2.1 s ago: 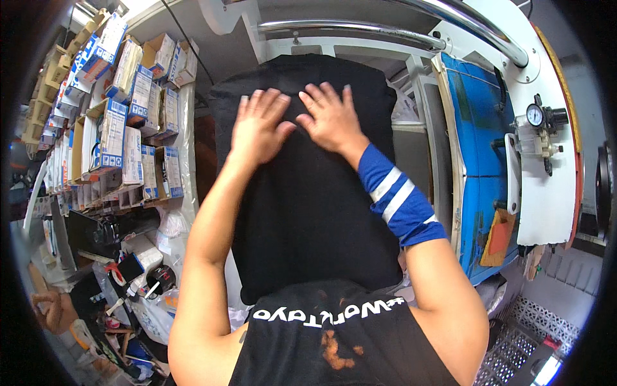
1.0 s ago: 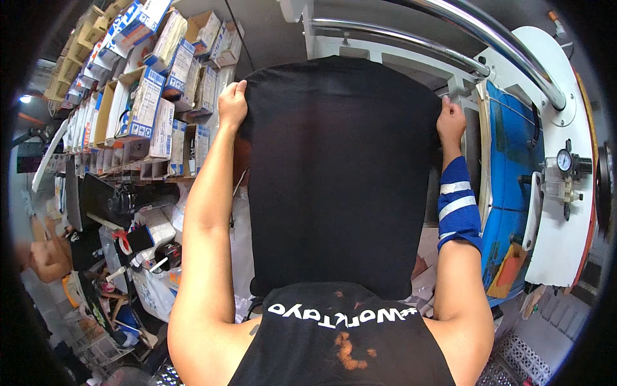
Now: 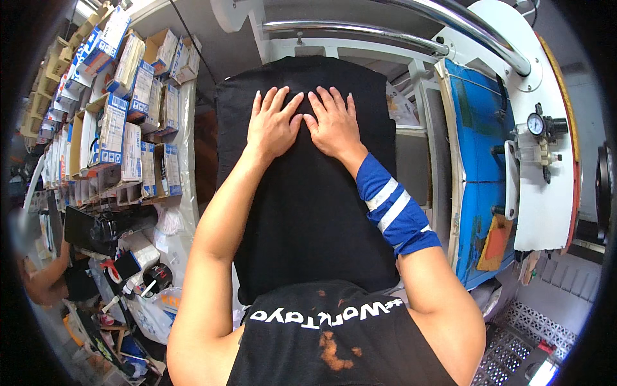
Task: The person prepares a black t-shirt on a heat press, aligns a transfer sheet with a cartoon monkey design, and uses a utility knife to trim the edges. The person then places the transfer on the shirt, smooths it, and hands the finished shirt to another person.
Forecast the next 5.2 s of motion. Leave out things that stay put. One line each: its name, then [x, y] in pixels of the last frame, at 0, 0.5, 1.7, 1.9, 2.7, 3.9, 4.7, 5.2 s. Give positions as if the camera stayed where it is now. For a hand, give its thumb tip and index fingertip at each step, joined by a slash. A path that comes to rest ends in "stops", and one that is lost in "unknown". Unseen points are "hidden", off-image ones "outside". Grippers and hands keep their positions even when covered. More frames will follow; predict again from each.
black t-shirt: [310, 172] [309, 175] [308, 176] [309, 173] [307, 173] [306, 187] [312, 178] [309, 177]
left hand: [298, 116]/[300, 94] [217, 90]/[211, 95] [220, 104]/[231, 108] [211, 106]/[212, 112] [208, 135]/[204, 131] [224, 264]/[230, 260] [244, 260]/[251, 257] [244, 225]/[233, 208]
right hand: [307, 118]/[313, 95] [383, 80]/[387, 85] [389, 100]/[385, 102] [393, 101]/[392, 104] [392, 127]/[395, 126] [411, 246]/[405, 243] [390, 247]/[384, 243] [383, 216]/[400, 201]

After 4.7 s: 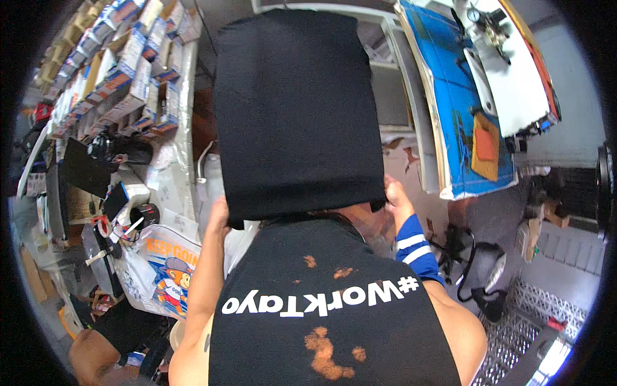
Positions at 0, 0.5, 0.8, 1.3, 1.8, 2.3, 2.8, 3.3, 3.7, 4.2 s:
cartoon monkey transfer sheet: [172, 275] [172, 275] [172, 275] [180, 277] [175, 271] [136, 296] [220, 36] [265, 95] [270, 100] [282, 99]
black-handled scissors: hidden hidden hidden hidden hidden hidden hidden [546, 83] [564, 134] [369, 186]
left hand: [233, 193]/[240, 192] [234, 144]/[225, 133] [161, 162]/[144, 161] [206, 257]/[190, 257] [198, 285]/[191, 273] [118, 324]/[114, 309] [109, 83]/[122, 76] [196, 117]/[199, 114] [300, 132]/[282, 108] [328, 181]/[338, 161]
right hand: [381, 175]/[373, 172] [366, 131]/[382, 121] [370, 127]/[386, 118] [393, 93]/[401, 85] [294, 86]/[284, 71] [266, 100]/[213, 37] [541, 71]/[545, 84] [548, 86]/[547, 76] [562, 145]/[560, 123] [363, 197]/[363, 185]

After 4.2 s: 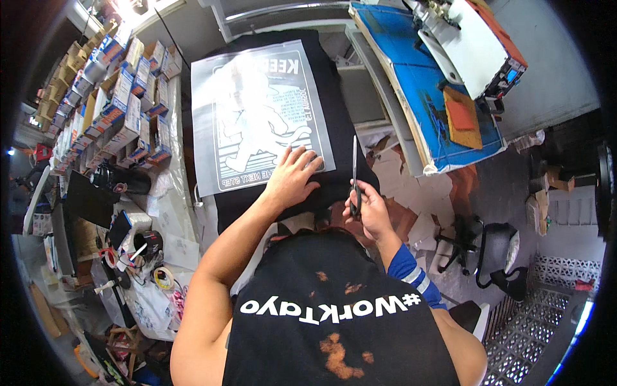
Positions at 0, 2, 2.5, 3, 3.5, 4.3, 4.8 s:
cartoon monkey transfer sheet: [258, 114] [271, 154] [264, 156] [262, 160] [257, 162] [260, 131] [263, 132]
black-handled scissors: [355, 181] [338, 183] [339, 164] [338, 146] [336, 122] [335, 199] [335, 201]
left hand: [315, 184]/[320, 162] [319, 209]/[324, 199] [318, 220]/[323, 211] [317, 229]/[324, 223] [287, 254]/[296, 244] [314, 179]/[313, 157] [314, 172]/[318, 164]
right hand: [350, 193]/[350, 183] [332, 182]/[329, 178] [331, 159]/[329, 156] [332, 143]/[328, 142] [327, 122]/[330, 126] [332, 205]/[330, 200] [330, 209]/[330, 201]

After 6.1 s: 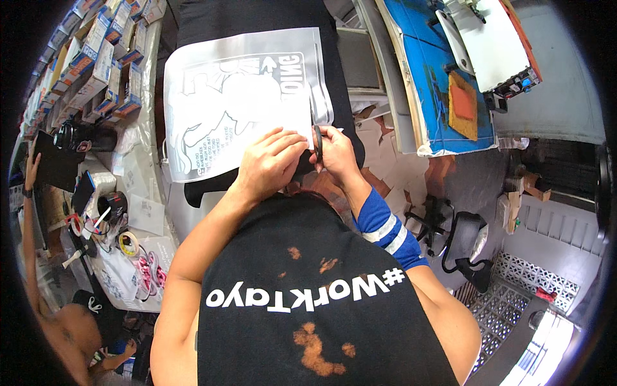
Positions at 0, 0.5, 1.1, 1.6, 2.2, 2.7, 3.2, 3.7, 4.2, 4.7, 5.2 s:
cartoon monkey transfer sheet: [243, 101] [243, 101] [243, 108] [240, 116] [237, 125] [240, 87] [232, 85] [231, 89] [232, 90] [233, 93] [233, 97]
black-handled scissors: [316, 130] [316, 141] [314, 131] [315, 123] [312, 98] [328, 146] [308, 167] [302, 170] [303, 172] [300, 158] [299, 137]
left hand: [299, 150]/[305, 144] [299, 155]/[304, 150] [295, 163]/[302, 156] [292, 174]/[300, 164] [292, 193]/[298, 184] [220, 128]/[217, 97] [282, 147]/[284, 138] [282, 141]/[286, 136] [282, 142]/[286, 136] [282, 147]/[287, 141] [284, 163]/[287, 152]
right hand: [311, 132]/[310, 131] [314, 149]/[311, 142] [309, 136]/[308, 132] [309, 124]/[307, 125] [306, 98]/[305, 104] [325, 156]/[321, 148] [304, 177]/[301, 169] [296, 178]/[297, 171] [295, 181]/[297, 174] [293, 163]/[293, 159] [295, 146]/[293, 138]

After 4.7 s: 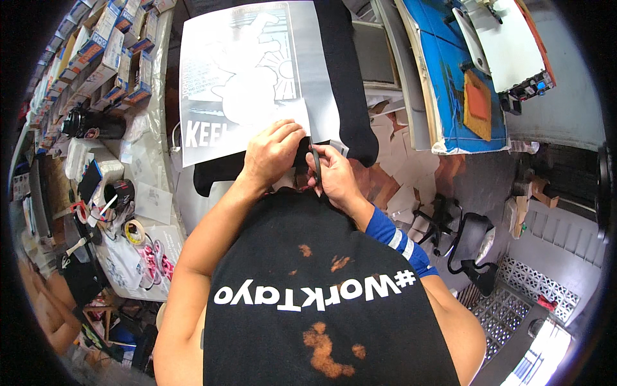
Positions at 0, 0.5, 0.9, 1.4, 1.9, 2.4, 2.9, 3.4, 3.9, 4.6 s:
cartoon monkey transfer sheet: [246, 82] [246, 86] [246, 94] [246, 104] [245, 108] [246, 110] [256, 103] [256, 103] [256, 103] [272, 65]
black-handled scissors: [313, 150] [313, 129] [314, 115] [314, 100] [312, 82] [309, 61] [364, 53] [392, 56] hidden hidden
translucent film offcut strip: [328, 125] [328, 125] [328, 125] [328, 125] [328, 125] [328, 125] [328, 95] [192, 177] hidden hidden
left hand: [296, 138]/[301, 132] [297, 154]/[301, 143] [297, 169]/[302, 157] [297, 179]/[303, 169] [296, 185]/[302, 178] [298, 191]/[302, 184] [332, 140]/[332, 126] [199, 207]/[204, 207] [201, 189]/[180, 172] [198, 28]/[205, 37]
right hand: [306, 155]/[306, 151] [309, 137]/[307, 130] [310, 118]/[306, 114] [309, 102]/[305, 101] [310, 88]/[304, 83] [307, 65]/[302, 65] [370, 54]/[358, 56] [400, 57]/[387, 54] unknown

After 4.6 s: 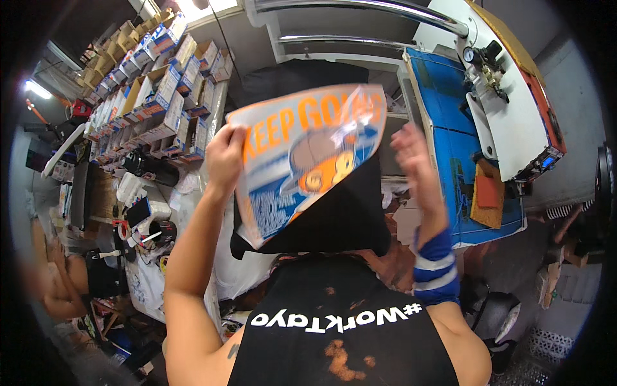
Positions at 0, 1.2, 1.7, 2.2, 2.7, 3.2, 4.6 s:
left hand: [240, 127]/[246, 134] [256, 166]/[255, 160] [269, 196]/[263, 169] [269, 206]/[263, 180] stops
right hand: [411, 151]/[406, 127] [347, 175]/[359, 160] [337, 194]/[348, 171] [344, 196]/[351, 176] stops

